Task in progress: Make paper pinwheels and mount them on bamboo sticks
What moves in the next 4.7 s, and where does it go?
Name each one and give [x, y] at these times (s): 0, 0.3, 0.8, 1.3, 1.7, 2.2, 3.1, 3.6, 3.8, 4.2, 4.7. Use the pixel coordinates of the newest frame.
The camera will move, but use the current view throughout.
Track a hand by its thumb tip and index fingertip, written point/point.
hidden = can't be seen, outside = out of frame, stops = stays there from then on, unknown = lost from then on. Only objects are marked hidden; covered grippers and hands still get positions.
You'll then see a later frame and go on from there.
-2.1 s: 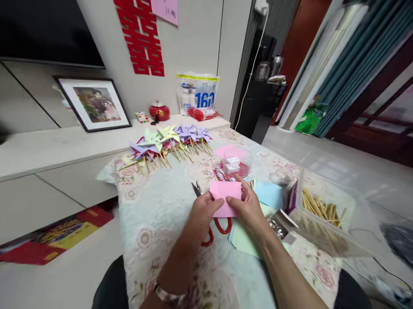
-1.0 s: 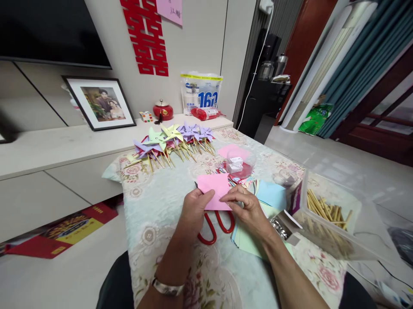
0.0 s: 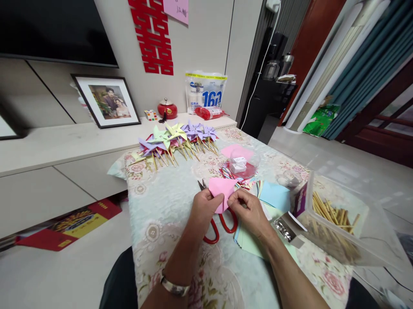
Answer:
pink paper pinwheel: [221, 192] [222, 192] [223, 193] [224, 193] [225, 197] [230, 207] [231, 207] [234, 195] [233, 195] [227, 194] [221, 193]
left hand: [227, 195]/[225, 192] [230, 195]/[226, 192] [230, 197]/[227, 192] [230, 197]/[228, 195] [229, 201]/[228, 201] [230, 212]/[230, 211] [231, 213]/[232, 208] [239, 198]/[238, 193] [238, 198]/[236, 195] [229, 196]/[227, 195] [224, 194]/[223, 189]
right hand: [230, 201]/[231, 206] [230, 200]/[232, 205] [231, 200]/[231, 205] [231, 200]/[232, 206] [243, 189]/[242, 184] [233, 209]/[229, 184] [236, 212]/[228, 184] [237, 196]/[242, 175] [236, 196]/[241, 175] [238, 194]/[236, 179] [235, 199]/[231, 194]

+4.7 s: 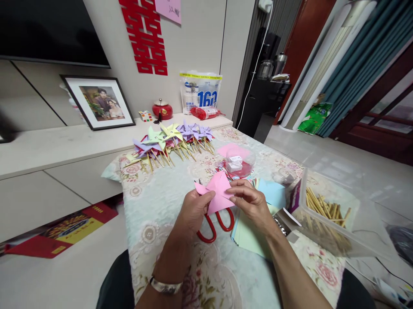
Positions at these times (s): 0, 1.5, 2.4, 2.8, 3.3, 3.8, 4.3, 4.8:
pink paper pinwheel: [217, 192] [219, 198] [220, 199] [220, 199] [221, 199] [225, 212] stops
left hand: [219, 193]/[219, 188] [222, 200]/[223, 200] [222, 201]/[223, 200] [222, 202]/[223, 199] [222, 201]/[222, 200] [223, 217]/[223, 217] stops
right hand: [231, 197]/[226, 193] [229, 203]/[228, 207] [230, 203]/[229, 207] [229, 203]/[228, 207] [230, 195]/[231, 194] [227, 210]/[224, 185] [232, 214]/[221, 190] [232, 215]/[220, 190]

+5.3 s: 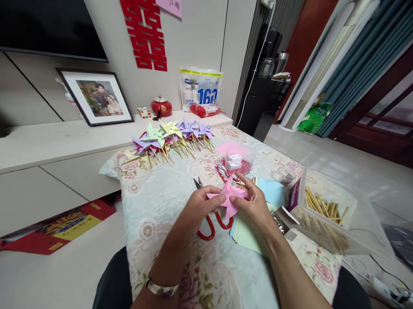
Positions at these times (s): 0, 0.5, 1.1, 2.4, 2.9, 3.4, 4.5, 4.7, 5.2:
pink paper pinwheel: [228, 196] [226, 194] [225, 197] [217, 193] [215, 195] stops
right hand: [231, 198]/[234, 172] [228, 196]/[233, 174] [230, 197]/[232, 174] [232, 199]/[228, 191] [227, 202]/[223, 202] [226, 201]/[228, 206] stops

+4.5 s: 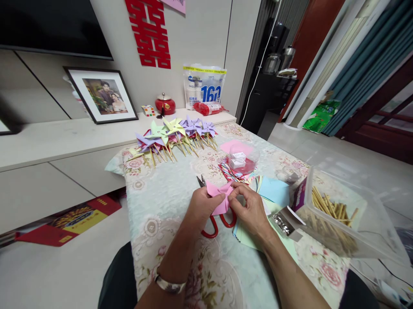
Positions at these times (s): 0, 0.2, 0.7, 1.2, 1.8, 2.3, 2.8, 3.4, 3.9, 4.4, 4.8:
metal thumbtack: hidden hidden hidden hidden hidden hidden hidden hidden [242, 182] [227, 188] [230, 189]
left hand: [227, 195]/[226, 194] [227, 196]/[226, 195] [227, 196]/[226, 195] [227, 195]/[225, 194] [230, 195]/[225, 194] [230, 197]/[225, 196] [229, 196]/[225, 195] [229, 195]/[225, 194] [224, 191]/[222, 191] [221, 189]/[218, 192] [221, 189]/[217, 193]
right hand: [232, 197]/[231, 200] [232, 198]/[231, 202] [231, 197]/[231, 201] [242, 189]/[240, 188] [298, 230]/[292, 235] [280, 217]/[278, 221] [276, 213]/[271, 214] [279, 211]/[276, 212] [247, 185]/[242, 184] [230, 192]/[227, 190] [231, 191]/[231, 192]

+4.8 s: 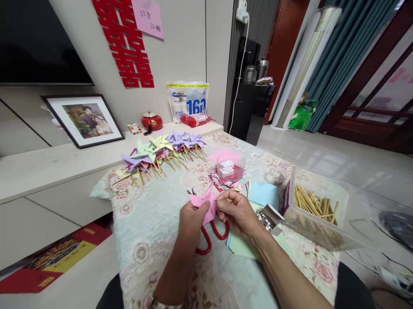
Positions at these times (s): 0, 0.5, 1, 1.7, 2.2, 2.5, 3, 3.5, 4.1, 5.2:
metal thumbtack: [217, 201] [210, 210] [209, 210] hidden hidden hidden hidden hidden hidden hidden
left hand: [211, 201]/[207, 205] [211, 202]/[209, 204] [211, 202]/[210, 204] [213, 200]/[212, 197] [216, 201]/[214, 198] stops
right hand: [217, 203]/[219, 204] [209, 210]/[218, 209] [209, 210]/[215, 212] [216, 202]/[217, 208] [216, 201]/[218, 208] [217, 200]/[218, 206] [218, 201]/[219, 207] [218, 201]/[220, 207] [218, 202]/[220, 208] [217, 202]/[221, 202]

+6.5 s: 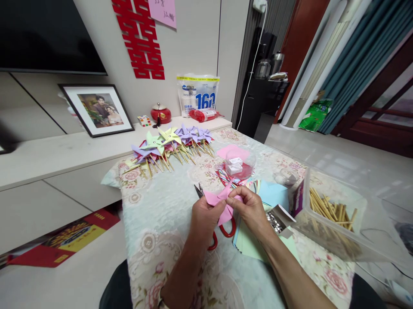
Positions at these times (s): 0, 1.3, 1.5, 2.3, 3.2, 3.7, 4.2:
bamboo stick: hidden hidden hidden hidden hidden [328, 169] [223, 187]
right hand: [227, 198]/[230, 199] [228, 201]/[228, 183] [227, 204]/[227, 184] [233, 199]/[234, 181] [318, 203]/[322, 199] [326, 161]/[330, 161] [221, 195]/[224, 189]

